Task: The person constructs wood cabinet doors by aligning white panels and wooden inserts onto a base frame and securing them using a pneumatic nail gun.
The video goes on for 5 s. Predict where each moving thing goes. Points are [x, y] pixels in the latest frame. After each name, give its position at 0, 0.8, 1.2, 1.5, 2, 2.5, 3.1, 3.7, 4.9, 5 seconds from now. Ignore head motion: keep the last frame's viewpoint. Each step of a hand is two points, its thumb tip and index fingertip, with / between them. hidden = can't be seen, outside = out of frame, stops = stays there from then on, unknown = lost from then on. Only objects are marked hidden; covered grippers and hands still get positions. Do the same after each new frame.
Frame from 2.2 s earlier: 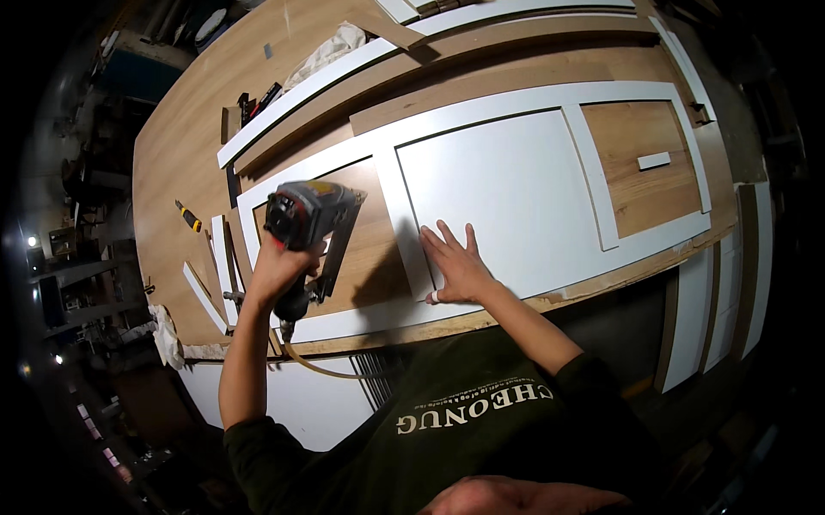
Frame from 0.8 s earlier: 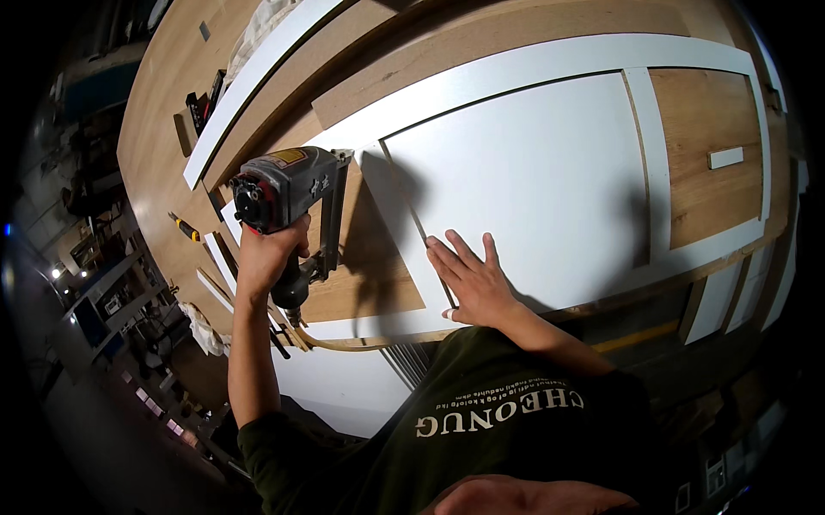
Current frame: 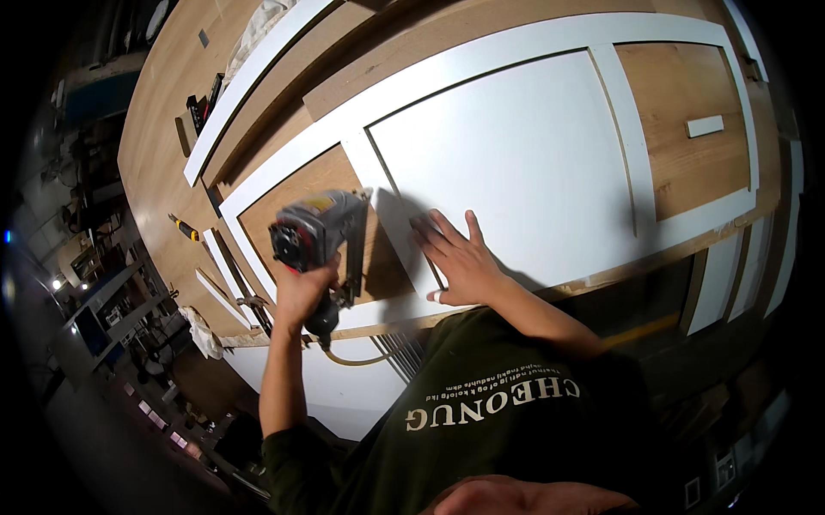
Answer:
gray pneumatic nail gun: [322, 241] [359, 266] [343, 280] [346, 278] [345, 271] [394, 325] [397, 326] [383, 328] [347, 338] [337, 341]
left hand: [337, 255]/[331, 254] [372, 278]/[367, 275] [359, 293]/[354, 296] [360, 290]/[356, 293] [361, 283]/[357, 279] [407, 349]/[397, 334] [408, 350]/[398, 333] [398, 349]/[386, 331] [385, 388]/[350, 382] [380, 389]/[348, 387]
right hand: [438, 292]/[418, 234] [440, 278]/[417, 229] [442, 276]/[417, 226] unknown

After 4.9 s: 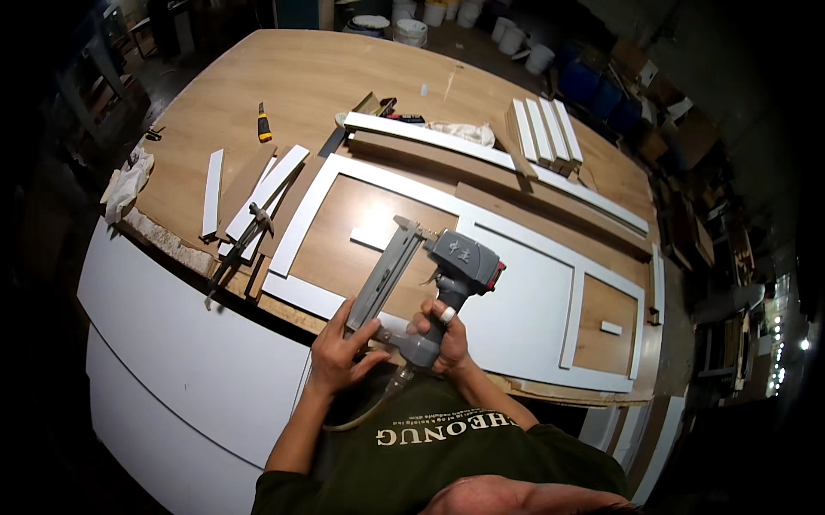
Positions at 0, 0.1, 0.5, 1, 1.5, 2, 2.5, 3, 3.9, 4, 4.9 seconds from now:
gray pneumatic nail gun: [432, 281] [426, 276] [418, 270] [405, 272] [271, 318] [238, 374] hidden hidden hidden hidden [243, 377]
long white strip with brown back: [526, 187] [526, 187] [526, 187] [526, 187] [526, 187] [526, 187] [533, 168] [563, 199] [505, 373] [493, 363] [456, 351]
left hand: [386, 356]/[376, 322] [384, 352]/[371, 325] [362, 336]/[331, 320] [311, 281]/[320, 269] [300, 337]/[297, 339] [258, 382]/[238, 380] [429, 183]/[436, 166] [440, 180]/[431, 176] [358, 350]/[368, 322] [353, 348]/[359, 320] [350, 338]/[331, 318]
right hand: [437, 301]/[426, 310] [434, 298]/[423, 307] [441, 280]/[433, 291] [412, 300]/[409, 310] [330, 396]/[326, 362] [418, 280]/[424, 266] [433, 277]/[450, 258] [431, 278]/[446, 260] [522, 372]/[535, 381] [519, 366]/[544, 378] [478, 367]/[481, 345]

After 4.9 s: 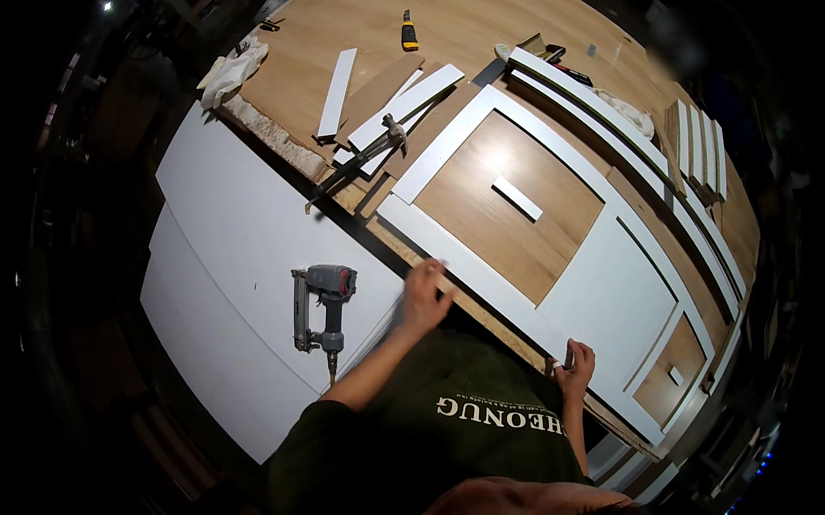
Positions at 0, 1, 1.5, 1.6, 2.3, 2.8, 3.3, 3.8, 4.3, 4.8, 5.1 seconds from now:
gray pneumatic nail gun: [325, 296] [325, 296] [325, 296] [325, 296] [326, 286] [348, 228] [363, 216] [361, 220] [423, 322] [501, 327] [506, 328]
long white strip with brown back: [548, 337] [531, 333] [531, 345] [534, 347] [537, 310] [539, 348] [547, 366] stops
left hand: [454, 291]/[443, 263] [433, 244]/[397, 229] [432, 251]/[396, 237] [434, 252]/[400, 239] [347, 290]/[313, 278] [348, 252]/[341, 242] [363, 238]/[358, 236] [361, 243]/[355, 236] [411, 349]/[412, 325] [492, 351]/[487, 337] [498, 355]/[493, 336]
right hand: [558, 360]/[572, 341] [448, 265]/[448, 230] [442, 275]/[448, 232] [444, 271]/[448, 229] [431, 251]/[438, 201] [422, 256]/[428, 203] [418, 257]/[424, 203] [416, 259]/[423, 205] [531, 323]/[555, 277] [537, 355]/[554, 305] [536, 354]/[555, 304]

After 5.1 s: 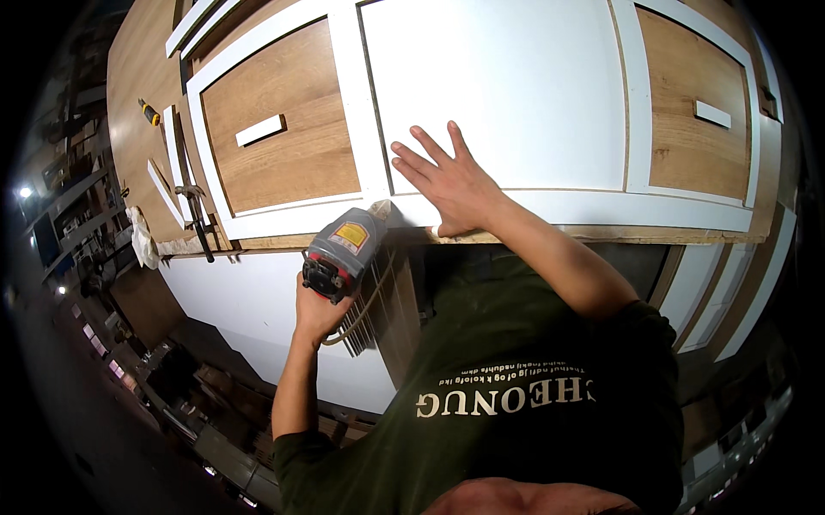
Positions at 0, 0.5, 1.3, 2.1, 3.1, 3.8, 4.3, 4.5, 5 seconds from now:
gray pneumatic nail gun: [343, 252] [340, 253] [317, 255] [298, 245] [325, 248] [345, 227] [328, 251] [334, 244] [330, 242]
left hand: [356, 284]/[345, 267] [355, 283]/[344, 268] [334, 286]/[321, 266] [319, 275]/[309, 262] [338, 279]/[328, 265] [353, 257]/[338, 240] [343, 275]/[331, 258] stops
right hand: [444, 224]/[404, 161] [443, 226]/[403, 162] [425, 229]/[402, 165] [457, 299]/[492, 285] [428, 225]/[384, 167] [428, 219]/[387, 163] stops

